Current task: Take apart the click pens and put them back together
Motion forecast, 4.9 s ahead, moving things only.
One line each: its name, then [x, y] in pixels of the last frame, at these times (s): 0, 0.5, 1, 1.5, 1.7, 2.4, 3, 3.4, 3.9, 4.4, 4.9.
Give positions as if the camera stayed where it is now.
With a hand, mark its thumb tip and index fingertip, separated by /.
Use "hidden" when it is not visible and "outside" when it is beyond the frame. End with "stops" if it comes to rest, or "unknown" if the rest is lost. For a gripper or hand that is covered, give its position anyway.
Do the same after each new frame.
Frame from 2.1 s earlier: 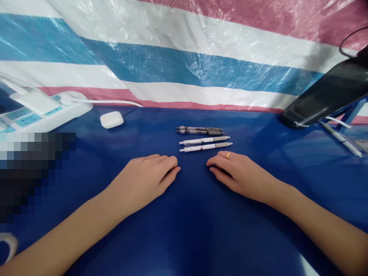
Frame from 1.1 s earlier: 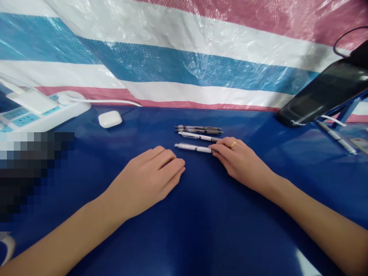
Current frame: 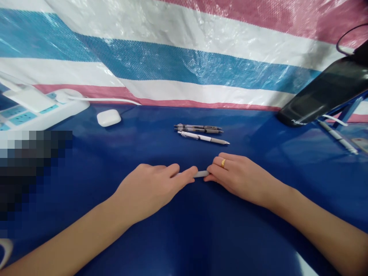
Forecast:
left hand: [182, 182]/[195, 171] [190, 182]/[195, 175] [185, 179]/[189, 171] stops
right hand: [208, 179]/[216, 180] [212, 175]/[218, 180] [210, 171]/[206, 173] [206, 174]/[205, 171] [207, 174]/[205, 174] [207, 172]/[206, 174] [204, 177]/[206, 173] [206, 173]/[207, 174] stops

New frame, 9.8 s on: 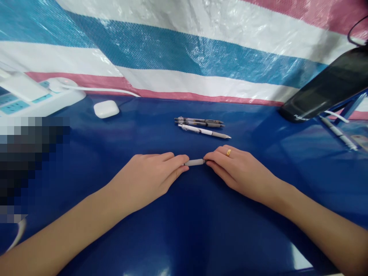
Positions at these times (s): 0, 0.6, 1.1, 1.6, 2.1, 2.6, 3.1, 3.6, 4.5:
right hand: [211, 165]/[205, 163] [217, 153]/[214, 151] [217, 153]/[213, 148] [218, 152]/[213, 147] [212, 163]/[202, 153] [209, 168]/[202, 164] [209, 169]/[213, 166] [211, 165]/[205, 162] [210, 165]/[205, 161]

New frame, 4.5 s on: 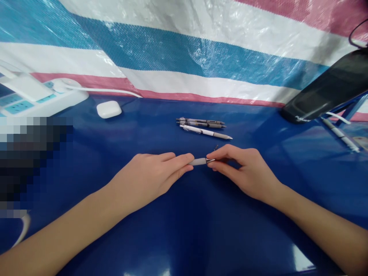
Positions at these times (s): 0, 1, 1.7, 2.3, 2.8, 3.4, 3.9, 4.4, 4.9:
left hand: [187, 171]/[192, 160] [191, 174]/[197, 165] [188, 171]/[193, 161] [188, 173]/[192, 162] [189, 173]/[193, 164] [188, 176]/[191, 165] [189, 175]/[188, 167] stops
right hand: [212, 165]/[207, 162] [212, 166]/[211, 171] [207, 173]/[204, 164] [208, 172]/[206, 166] [207, 173]/[207, 169] [209, 175]/[210, 177] [208, 176]/[210, 177] [208, 176]/[212, 179] [207, 177]/[213, 180]

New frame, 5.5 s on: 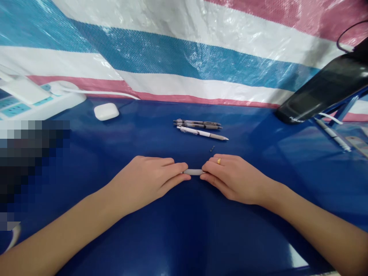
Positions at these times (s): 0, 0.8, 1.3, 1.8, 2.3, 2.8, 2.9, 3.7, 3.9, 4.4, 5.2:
white click pen with gray grip: [180, 172] [182, 169] [181, 160] [180, 163] [181, 165] [230, 117] [230, 122] [228, 129] stops
white click pen with gray grip: [202, 133] [202, 133] [202, 133] [202, 133] [202, 133] [202, 133] [202, 133] [202, 132] [201, 132] [182, 167] [177, 163]
left hand: [184, 177]/[185, 169] [184, 174]/[187, 165] [173, 162]/[173, 156] [182, 168]/[175, 164] [180, 169]/[179, 162] [170, 156]/[174, 143] [171, 158]/[174, 147] [170, 158]/[173, 150] [170, 156]/[177, 141] [180, 174]/[185, 162] [180, 170]/[184, 162]
right hand: [202, 178]/[208, 180] [204, 173]/[207, 180] [205, 169]/[206, 171] [205, 168]/[203, 166] [206, 170]/[205, 168] [239, 125]/[244, 135] [239, 132]/[246, 141] [221, 141]/[220, 139] [222, 139]/[221, 138] [205, 171]/[204, 167] [204, 172]/[201, 163]

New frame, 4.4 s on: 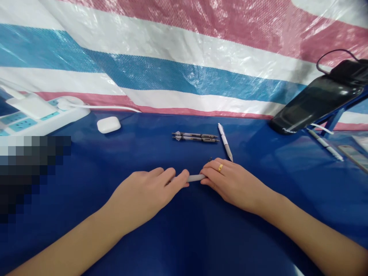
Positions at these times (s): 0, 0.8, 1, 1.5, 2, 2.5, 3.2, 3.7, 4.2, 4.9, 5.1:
white click pen with gray grip: [181, 179] [177, 176] [179, 178] [179, 179] [180, 179] [179, 180] [180, 180] [179, 179] [179, 177] [171, 174] [171, 176]
left hand: [180, 186]/[185, 175] [180, 182]/[183, 174] [180, 183]/[183, 175] [182, 185]/[184, 178] [182, 184]/[184, 177] [182, 183]/[184, 177] [182, 184]/[184, 178] [181, 184]/[184, 178] [180, 182]/[187, 169] [169, 182]/[194, 169] [171, 184]/[194, 170]
right hand: [203, 184]/[203, 179] [202, 185]/[200, 175] [204, 176]/[203, 177] [203, 180]/[202, 180] [203, 181]/[201, 178] [202, 181]/[200, 178] [203, 181]/[204, 180] [205, 179]/[204, 179] [208, 177]/[203, 177] [211, 171]/[208, 169] [208, 174]/[205, 173]

